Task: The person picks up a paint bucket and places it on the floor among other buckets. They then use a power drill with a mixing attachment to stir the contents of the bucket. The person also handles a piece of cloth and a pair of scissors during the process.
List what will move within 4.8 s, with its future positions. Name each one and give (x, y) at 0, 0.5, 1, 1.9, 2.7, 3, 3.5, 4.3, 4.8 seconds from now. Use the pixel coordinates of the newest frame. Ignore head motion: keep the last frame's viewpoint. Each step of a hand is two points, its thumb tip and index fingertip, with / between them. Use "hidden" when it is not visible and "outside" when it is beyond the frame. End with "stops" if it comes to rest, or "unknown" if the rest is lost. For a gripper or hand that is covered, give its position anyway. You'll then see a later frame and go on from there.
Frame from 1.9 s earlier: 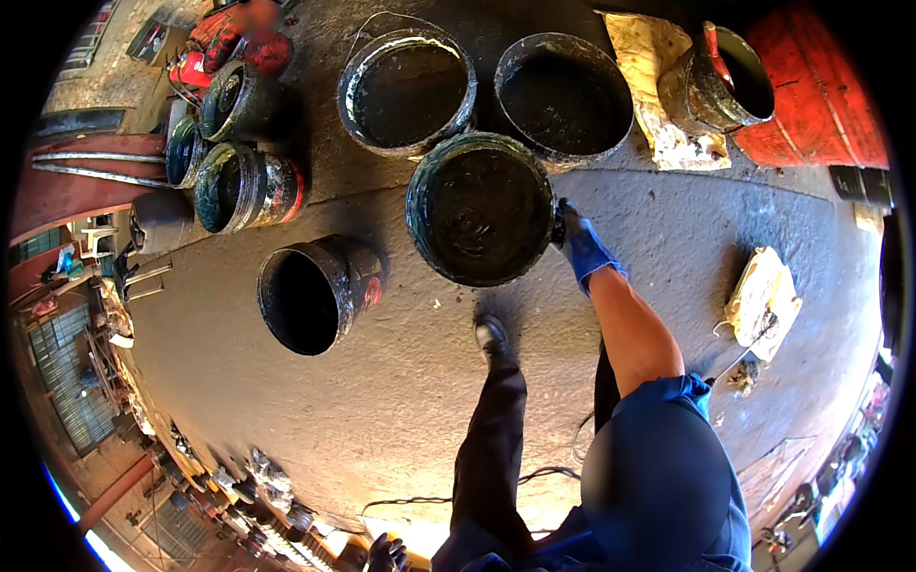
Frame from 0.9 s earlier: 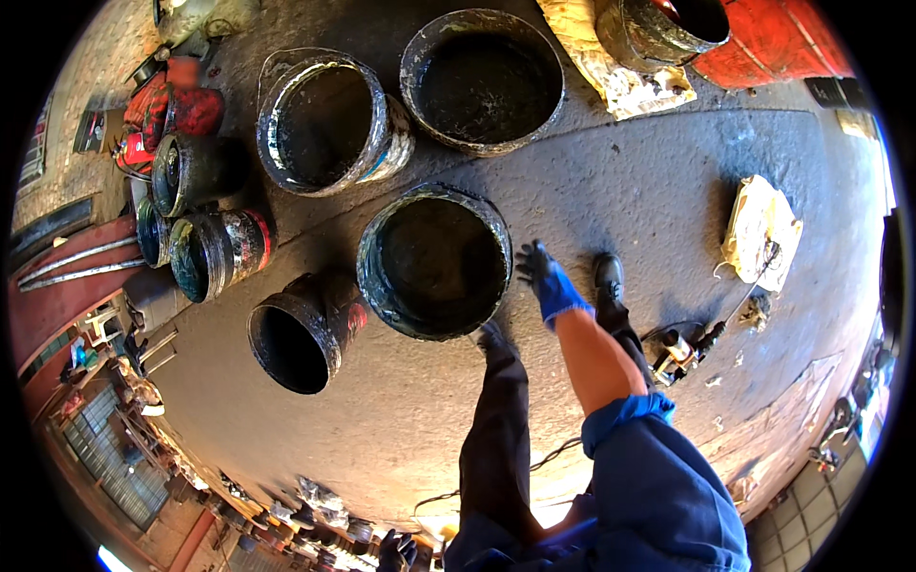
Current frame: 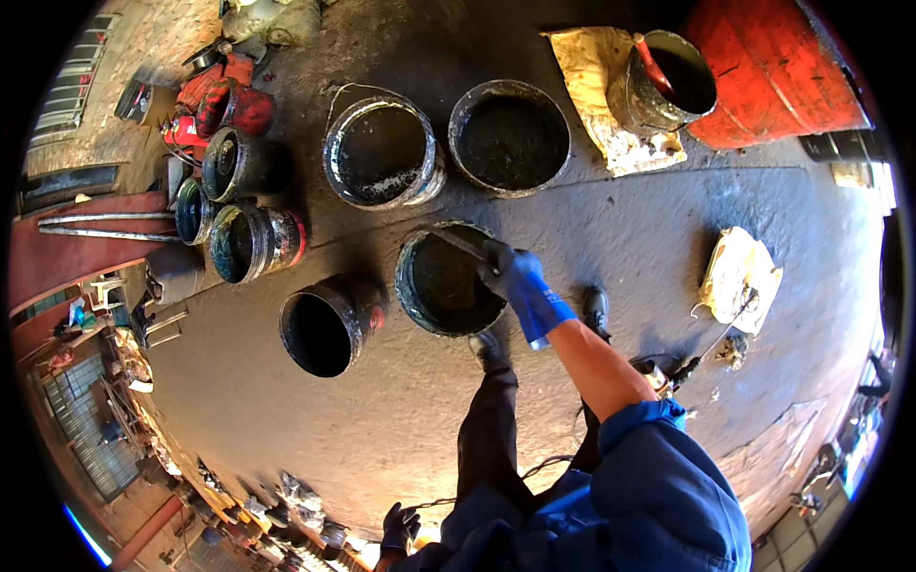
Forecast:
dark paint-stained bucket with red label: (449, 279) (452, 271) (455, 277) (618, 249) (676, 206) stops
left hand: (401, 512)/(398, 503) (400, 507)/(405, 504) (437, 519)/(441, 516) (432, 520)/(437, 518) (387, 501)/(393, 501) (355, 431)/(361, 434) (320, 292)/(323, 300) (482, 308)/(471, 321) (629, 293)/(618, 312)
right hand: (482, 267)/(488, 246) (458, 296)/(467, 281) (452, 323)/(463, 316) (634, 272)/(630, 263) (683, 254)/(682, 243) (770, 248)/(750, 229) (756, 467)/(758, 434) (664, 543)/(672, 528) (742, 505)/(744, 486)

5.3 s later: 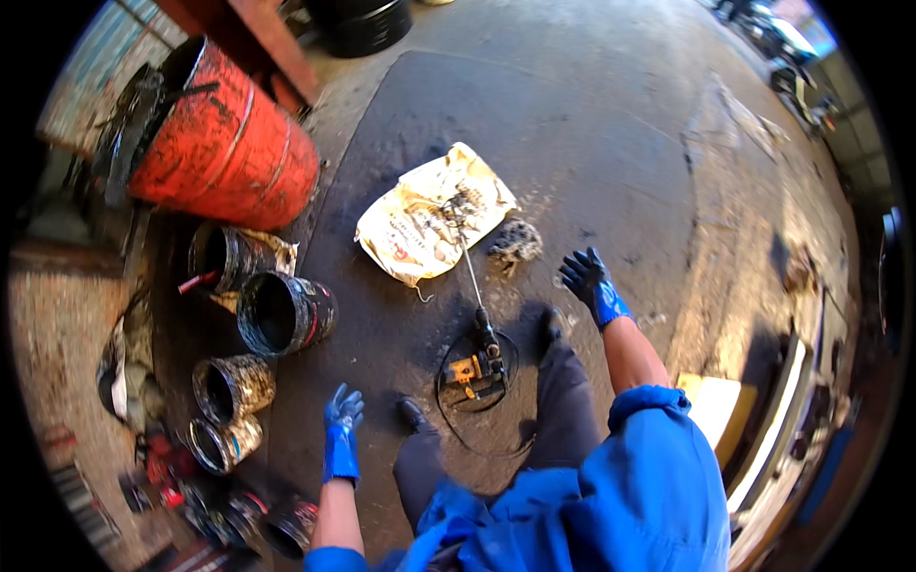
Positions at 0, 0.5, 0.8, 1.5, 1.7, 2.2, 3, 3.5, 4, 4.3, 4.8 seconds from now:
dirty gray rag: (515, 243) (515, 243) (510, 241) (519, 295) (520, 306) (454, 319) (438, 327) (425, 334) (413, 326) (438, 323) (432, 331)
left hand: (349, 399)/(342, 387) (460, 377)/(449, 374) (455, 388)/(449, 389) (488, 305)/(488, 309) (506, 298)/(520, 296) (457, 321)/(477, 312) (387, 340)/(399, 317) (407, 344)/(422, 338) (413, 324)/(416, 321) (455, 335)/(452, 321) (446, 342)/(440, 321)
right hand: (587, 246)/(571, 251) (518, 243)/(534, 230) (513, 243)/(541, 242) (541, 294)/(537, 285) (535, 312)/(528, 302) (482, 315)/(476, 297) (374, 354)/(371, 321) (425, 332)/(407, 332) (436, 373)/(419, 342) (453, 359)/(448, 337) (496, 337)/(494, 328)

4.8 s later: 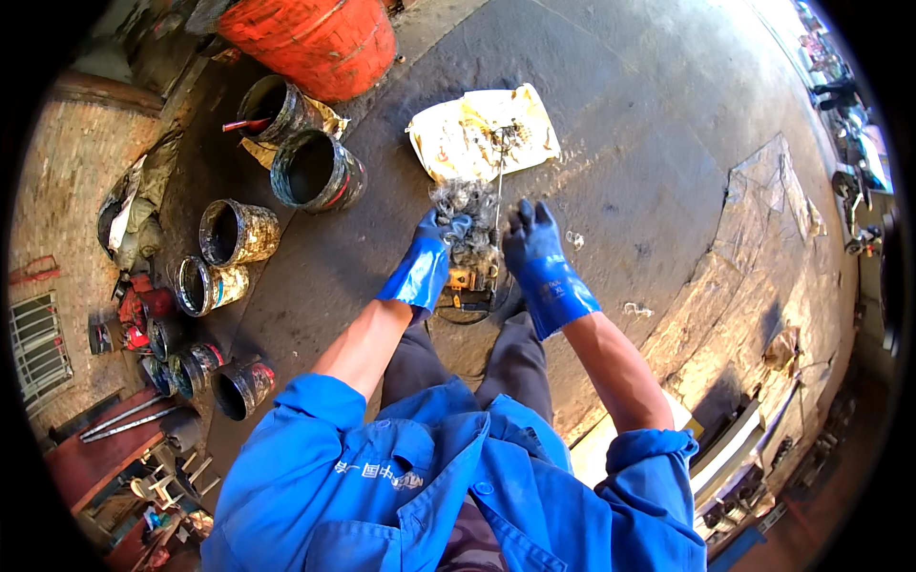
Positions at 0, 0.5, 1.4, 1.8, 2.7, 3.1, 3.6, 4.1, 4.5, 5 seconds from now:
dirty gray rag: (464, 212) (505, 205) (525, 215) (539, 217) (560, 233) (515, 199) (513, 167) (526, 213) (538, 198) (525, 195)
left hand: (473, 223)/(474, 206) (517, 247)/(519, 210) (532, 246)/(534, 221) (546, 216)/(546, 214) (548, 195)/(588, 219) (538, 221)/(557, 226) (563, 222)/(571, 217) (553, 205)/(566, 210) (572, 220)/(571, 223) (552, 218)/(568, 224)
right hand: (515, 236)/(515, 229) (529, 223)/(521, 216) (541, 220)/(537, 210) (571, 227)/(573, 216) (616, 218)/(602, 212) (554, 236)/(549, 227) (569, 211)/(572, 195) (588, 209)/(597, 196) (570, 220)/(569, 211) (567, 227)/(568, 217)

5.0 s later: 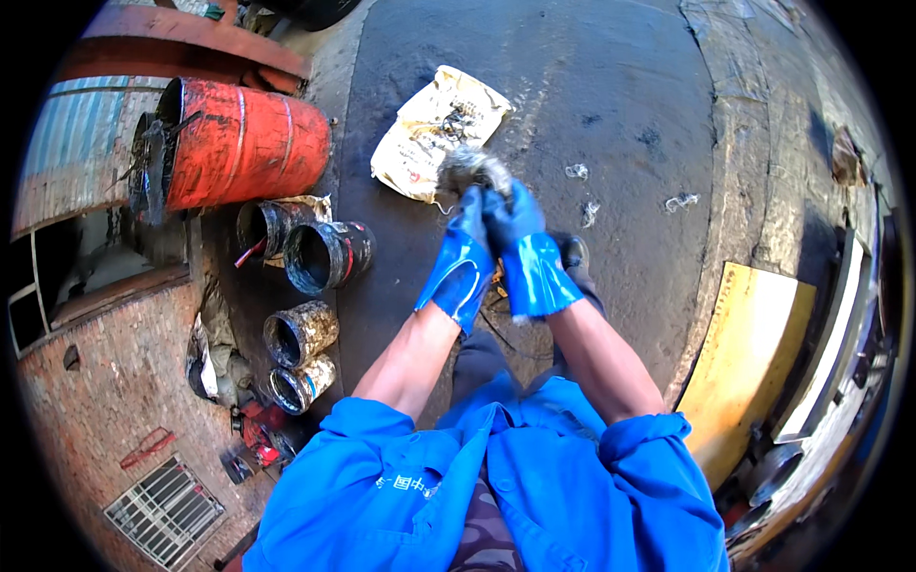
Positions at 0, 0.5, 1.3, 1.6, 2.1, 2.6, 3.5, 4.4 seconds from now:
dirty gray rag: (475, 173) (434, 214) (498, 210) (578, 151) (584, 161) stops
left hand: (478, 189)/(504, 182) (486, 218)/(500, 213) (498, 231)/(522, 223) (398, 255)/(408, 274) (430, 435)/(440, 444) (440, 506)/(441, 503) (319, 434)/(316, 432) (402, 339)/(392, 318)
right hand: (495, 189)/(501, 175) (474, 248)/(462, 216) (483, 211)/(475, 183) (578, 143)/(585, 131) (587, 156)/(589, 162) (416, 256)/(418, 236) (500, 370)/(499, 373) (572, 395)/(557, 386)

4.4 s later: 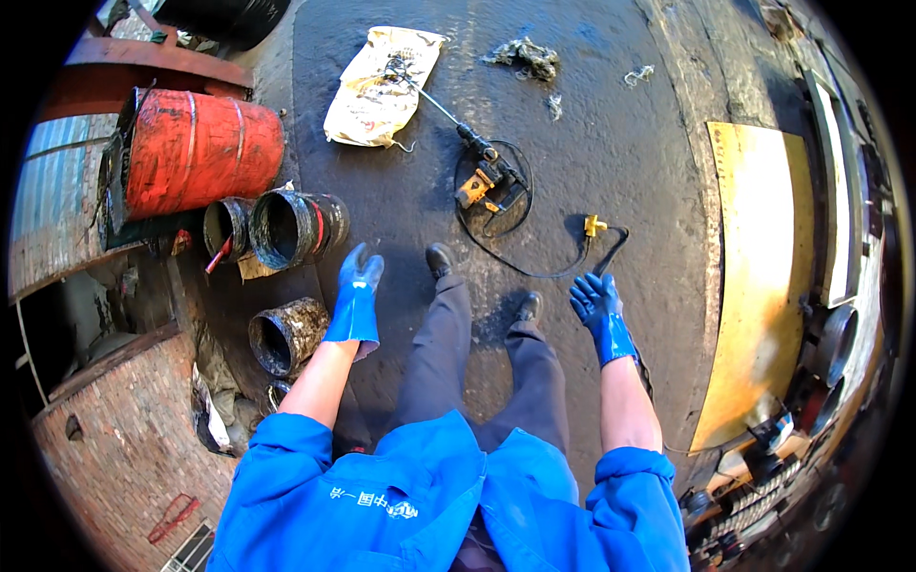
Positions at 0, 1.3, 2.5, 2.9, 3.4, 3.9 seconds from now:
power drill with mixing paddle: (490, 170) (485, 170) (391, 232) (417, 370) (353, 436) (295, 465)
left hand: (379, 258)/(363, 245) (405, 229)/(396, 218) (394, 214)/(425, 194) (375, 367)/(388, 337) (321, 438)/(324, 420) (293, 446)/(292, 429)
right hand: (608, 272)/(586, 273) (511, 195)/(507, 198) (514, 289)/(514, 288) (552, 329)/(559, 331) (427, 423)/(424, 417) (324, 470)/(318, 461)

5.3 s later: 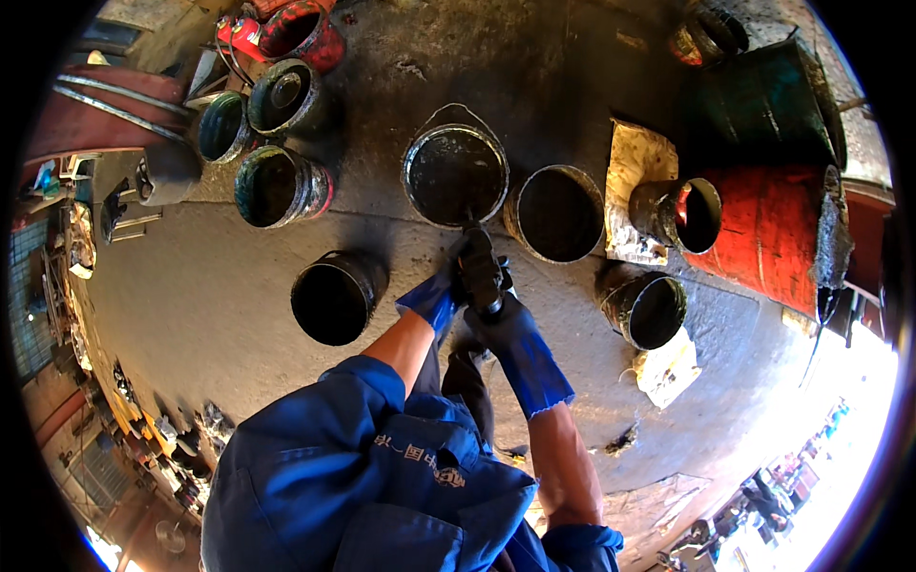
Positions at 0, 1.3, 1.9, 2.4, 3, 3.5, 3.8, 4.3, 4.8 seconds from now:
power drill with mixing paddle: (481, 269) (474, 262) stops
left hand: (472, 235)/(466, 251) (467, 230)/(460, 248) (458, 221)/(447, 247) (455, 220)/(451, 241) stops
right hand: (467, 312)/(481, 299) (464, 302)/(472, 302) (457, 294)/(466, 292) (460, 294)/(467, 293) (459, 292)/(468, 292) (460, 293)/(468, 292) (463, 292)/(472, 289) stops

